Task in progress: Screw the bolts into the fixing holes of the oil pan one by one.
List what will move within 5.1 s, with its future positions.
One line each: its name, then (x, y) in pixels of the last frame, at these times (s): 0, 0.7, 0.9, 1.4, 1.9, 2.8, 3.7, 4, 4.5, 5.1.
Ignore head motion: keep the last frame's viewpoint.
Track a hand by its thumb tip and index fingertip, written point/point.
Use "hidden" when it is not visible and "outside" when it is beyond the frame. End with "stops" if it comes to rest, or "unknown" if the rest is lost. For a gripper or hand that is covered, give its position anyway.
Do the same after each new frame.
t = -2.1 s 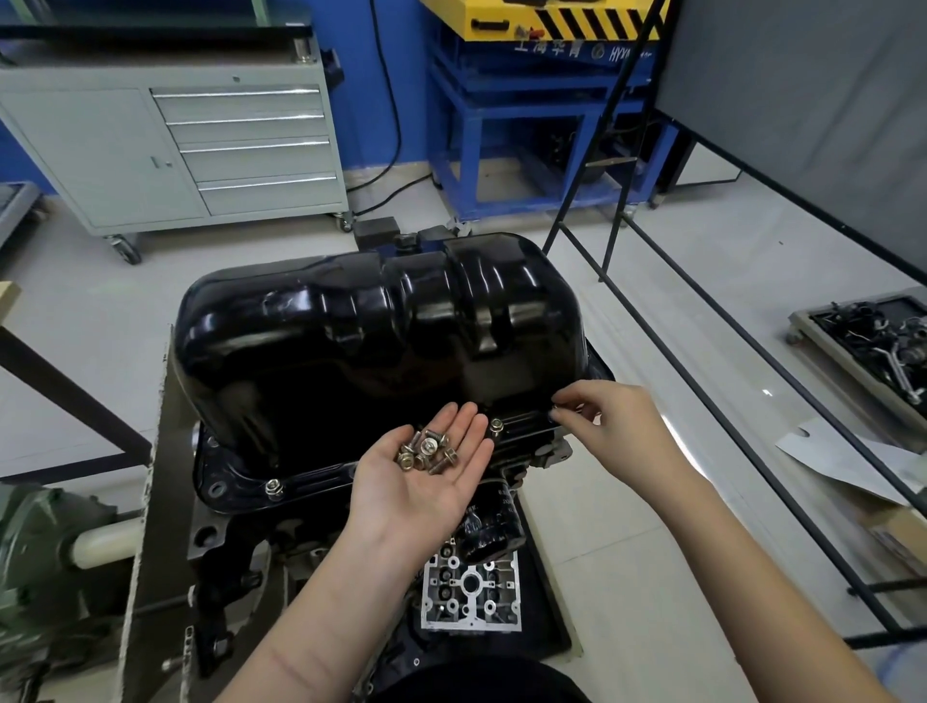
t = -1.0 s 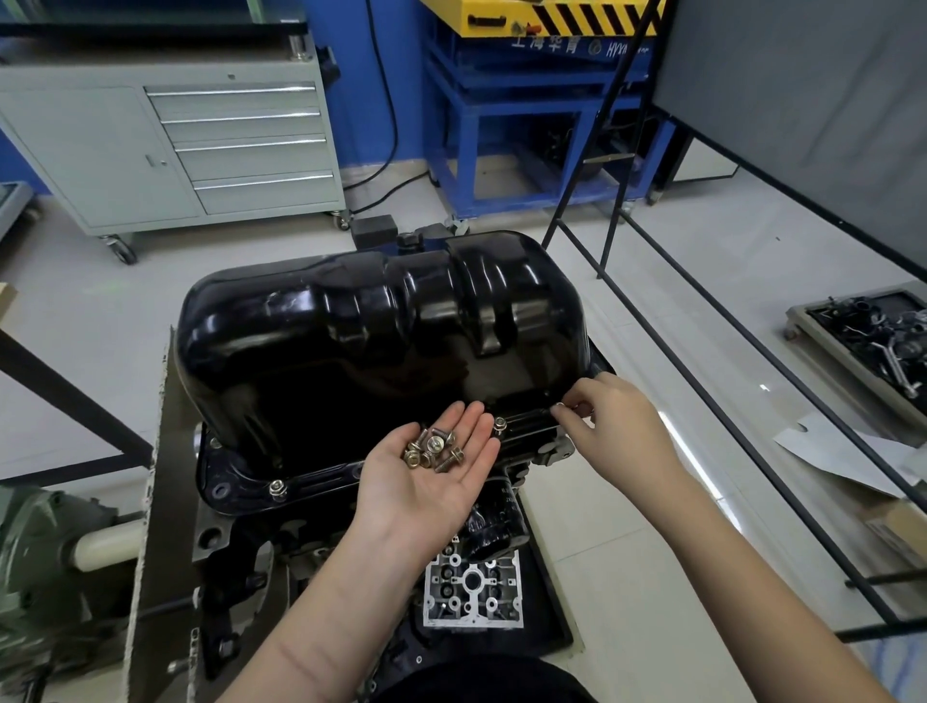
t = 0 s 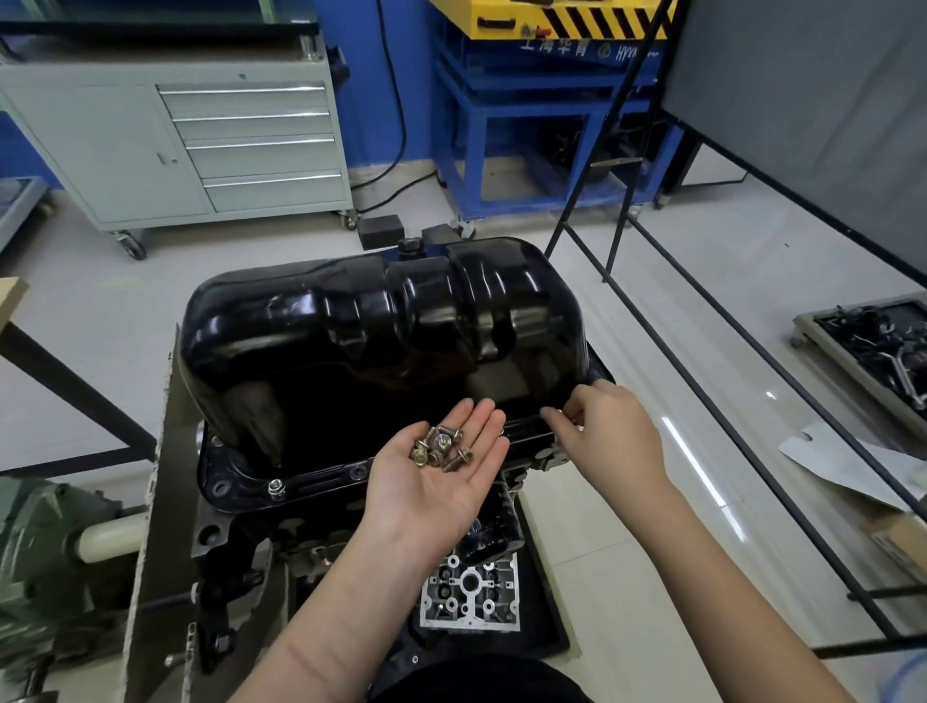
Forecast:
handful of metal bolts: (440, 449) (497, 427) (488, 427) (496, 430) (470, 164) (288, 104) (350, 121) (325, 159) (290, 161) (299, 180)
metal flange bolt: hidden (524, 442) (519, 445) (618, 408) (670, 345) (540, 251) (532, 279) (532, 280) (489, 265) (488, 284)
left hand: (433, 417)/(487, 411) (497, 401)/(546, 380) (492, 399)/(541, 384) (512, 400)/(533, 409) (491, 147)/(491, 155) (303, 91)/(302, 96) (358, 109)/(361, 112) (334, 166)/(386, 167) (301, 164)/(354, 167) (310, 178)/(357, 178)
right hand: (542, 399)/(564, 411) (512, 444)/(517, 438) (504, 456)/(517, 448) (602, 412)/(625, 411) (675, 344)/(684, 340) (539, 253)/(541, 247) (534, 281)/(527, 278) (533, 283)/(529, 278) (491, 268)/(486, 259) (486, 287)/(485, 282)

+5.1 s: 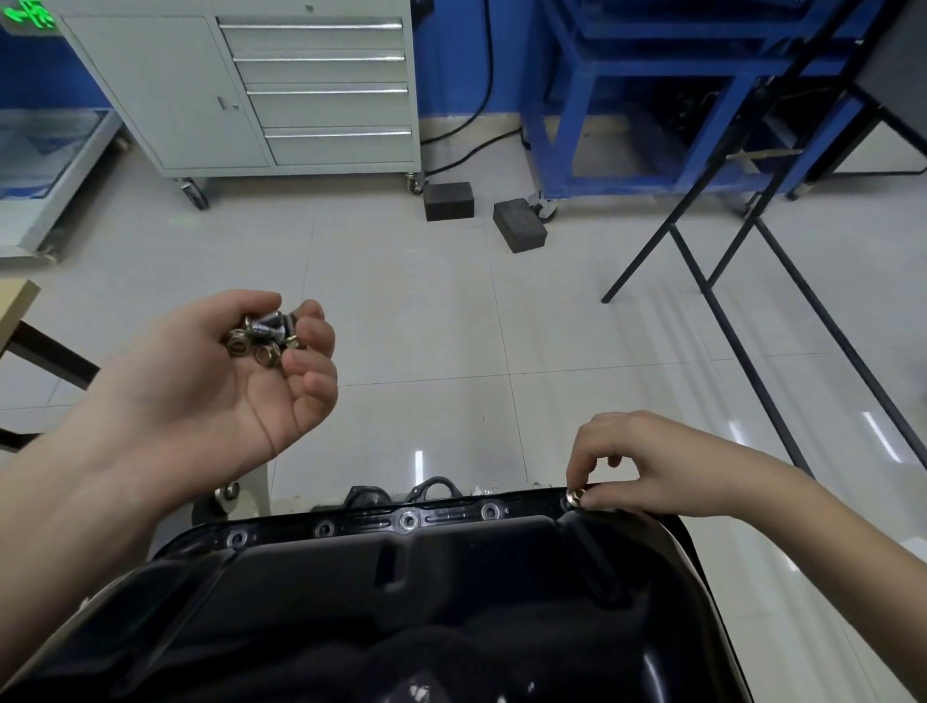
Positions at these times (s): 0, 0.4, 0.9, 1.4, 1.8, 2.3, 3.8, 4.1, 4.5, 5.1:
handful of metal bolts: (264, 336) (265, 337) (251, 344) (251, 354) (258, 351) (257, 352) (321, 362) (322, 363) (324, 366) (316, 365)
left hand: (292, 316)/(368, 332) (290, 313)/(304, 312) (284, 310)/(299, 320) (280, 321)/(301, 329) (287, 320)/(308, 325) (288, 322)/(312, 328) (354, 330)/(386, 358) (354, 331)/(387, 361) (356, 331)/(399, 362) (352, 315)/(404, 357)
right hand: (568, 496)/(570, 497) (566, 494)/(546, 496) (551, 495)/(540, 494) (567, 497)/(577, 492) (567, 491)/(555, 497) (559, 495)/(561, 486) (563, 486)/(551, 480) (561, 488)/(538, 485) (552, 437)/(519, 409) (350, 372)/(345, 343)

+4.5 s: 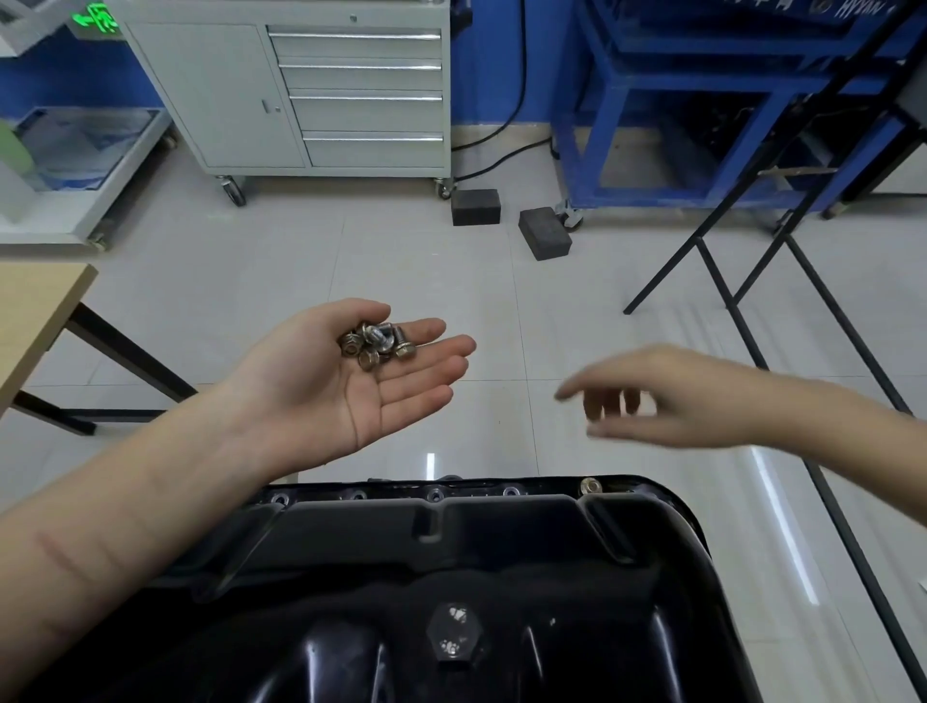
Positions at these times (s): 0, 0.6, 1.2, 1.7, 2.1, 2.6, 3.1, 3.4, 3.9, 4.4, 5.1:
handful of metal bolts: (375, 344) (370, 341) (365, 344) (368, 341) (329, 359) (322, 392) (329, 375) (330, 372) (333, 372) (338, 373) (343, 369)
metal flange bolt: hidden (403, 343) (496, 294) (515, 491) (612, 434) (562, 450) (507, 468) (510, 489) stops
left hand: (403, 316)/(444, 342) (401, 301)/(450, 337) (394, 310)/(442, 332) (396, 311)/(443, 333) (359, 332)/(393, 355) (353, 366)/(357, 389) (362, 346)/(368, 370) (363, 342)/(368, 367) (364, 343)/(372, 365) (369, 343)/(378, 368) (373, 342)/(384, 365)
right hand: (573, 426)/(543, 400) (399, 350)/(394, 325) (486, 308)/(491, 270) (508, 486)/(497, 483) (611, 429)/(590, 435) (633, 465)/(608, 463) (507, 464)/(496, 456) (498, 481)/(492, 479) (505, 484)/(504, 483) (496, 490)/(490, 491) (504, 481)/(485, 482)

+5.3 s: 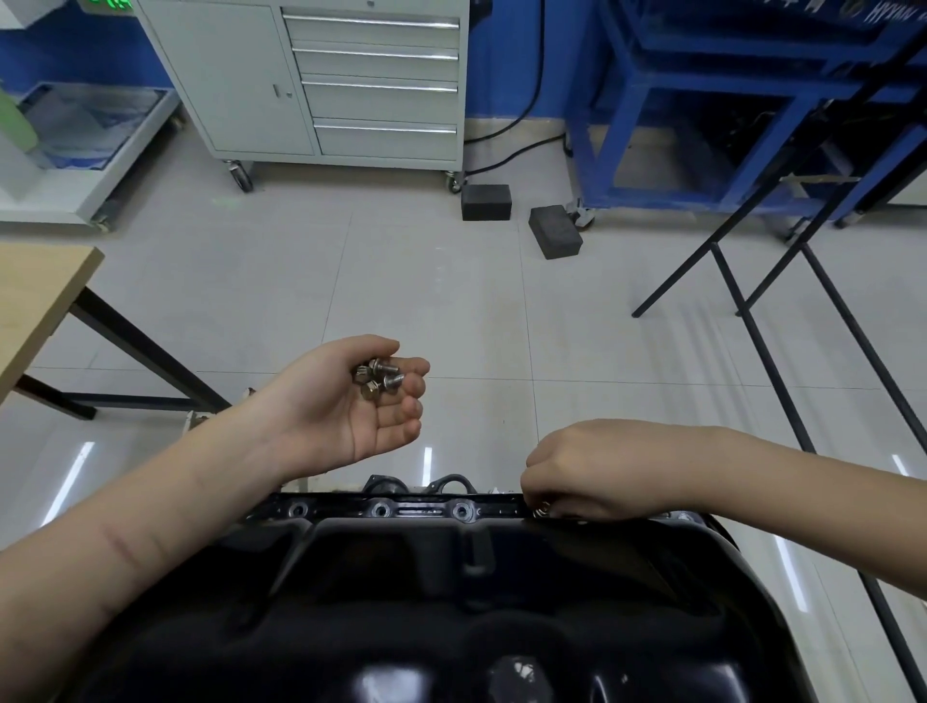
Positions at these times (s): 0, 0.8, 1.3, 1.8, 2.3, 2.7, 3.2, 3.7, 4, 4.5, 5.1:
right hand: (533, 498)/(521, 491) (532, 499)/(518, 492) (529, 502)/(529, 492) (532, 498)/(519, 497) (532, 496)/(512, 496) (523, 494)/(526, 491) (545, 491)/(521, 501) (520, 497)/(528, 489) (533, 498)/(514, 490) (528, 502)/(525, 492) (516, 496)/(570, 490)

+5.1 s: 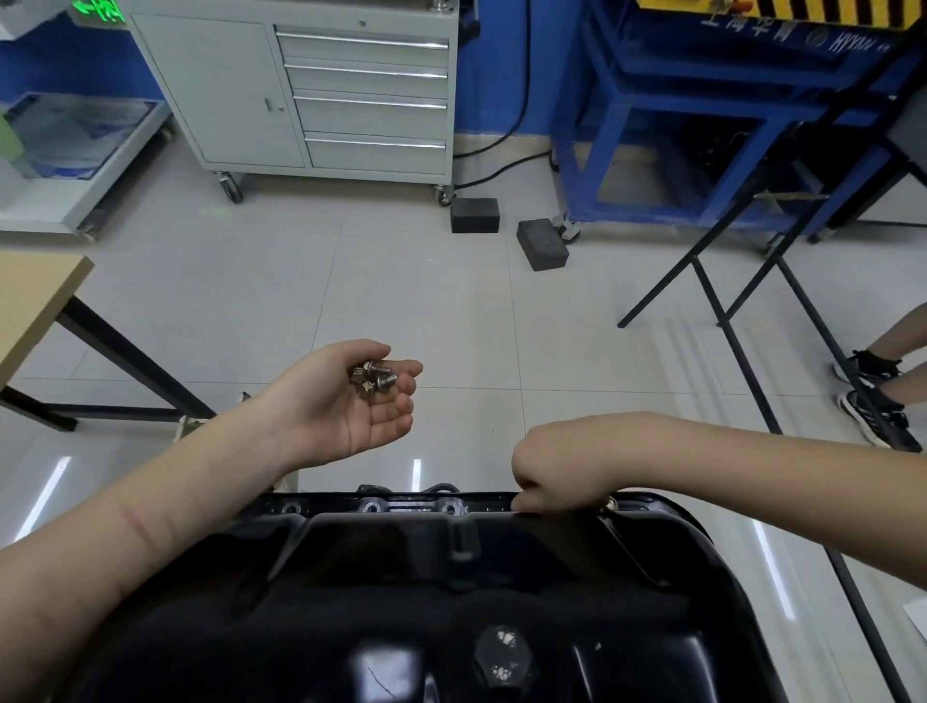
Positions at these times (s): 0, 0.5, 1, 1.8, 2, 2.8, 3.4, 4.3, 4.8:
handful of metal bolts: (372, 378) (370, 374) (370, 375) (368, 405) (362, 391) (369, 384) stops
metal flange bolt: hidden hidden hidden hidden (375, 405) (455, 497) (450, 508) stops
left hand: (395, 356)/(417, 375) (394, 351)/(416, 371) (393, 352)/(416, 371) (405, 376)/(428, 411) (397, 367)/(415, 387) (378, 344)/(420, 366) stops
right hand: (502, 494)/(554, 487) (529, 491)/(546, 493) (512, 492)/(552, 492) (363, 388)/(367, 361) (365, 387)/(349, 363) (450, 493)/(435, 487) (437, 502)/(435, 483) (449, 489)/(433, 496) (440, 495)/(417, 501)

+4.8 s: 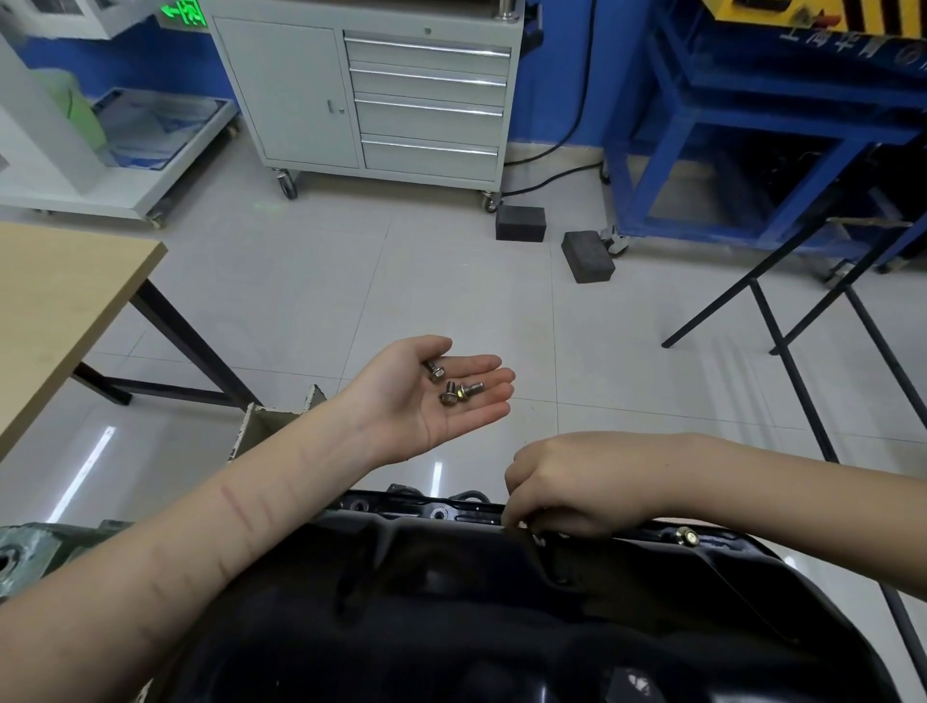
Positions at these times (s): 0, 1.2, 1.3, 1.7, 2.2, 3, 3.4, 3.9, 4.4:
right hand: (511, 511)/(483, 513) (514, 513)/(489, 512) (511, 514)/(492, 510) (511, 511)/(490, 508) (502, 512)/(489, 498) (510, 511)/(485, 511) (507, 510)/(479, 503) (505, 514)/(478, 499) (507, 502)/(509, 489)

